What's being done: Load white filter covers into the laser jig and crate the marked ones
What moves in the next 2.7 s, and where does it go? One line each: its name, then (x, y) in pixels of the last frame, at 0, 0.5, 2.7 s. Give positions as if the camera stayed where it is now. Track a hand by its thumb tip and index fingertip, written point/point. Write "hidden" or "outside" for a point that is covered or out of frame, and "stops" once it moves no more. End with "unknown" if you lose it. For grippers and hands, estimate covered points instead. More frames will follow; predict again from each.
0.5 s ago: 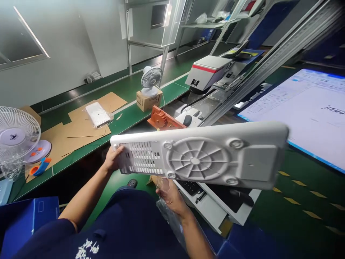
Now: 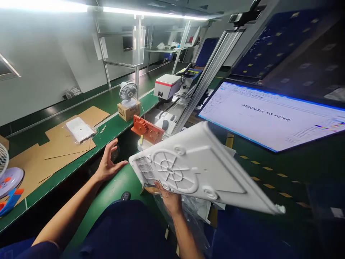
white plastic filter cover: (175, 170) (150, 175) (152, 135)
clear plastic bag: (191, 222) (195, 224) (153, 165)
left hand: (127, 163)/(118, 142) (132, 168)/(125, 162) (136, 126)/(133, 121)
right hand: (154, 182)/(156, 175) (168, 191)/(170, 184) (165, 147)/(167, 154)

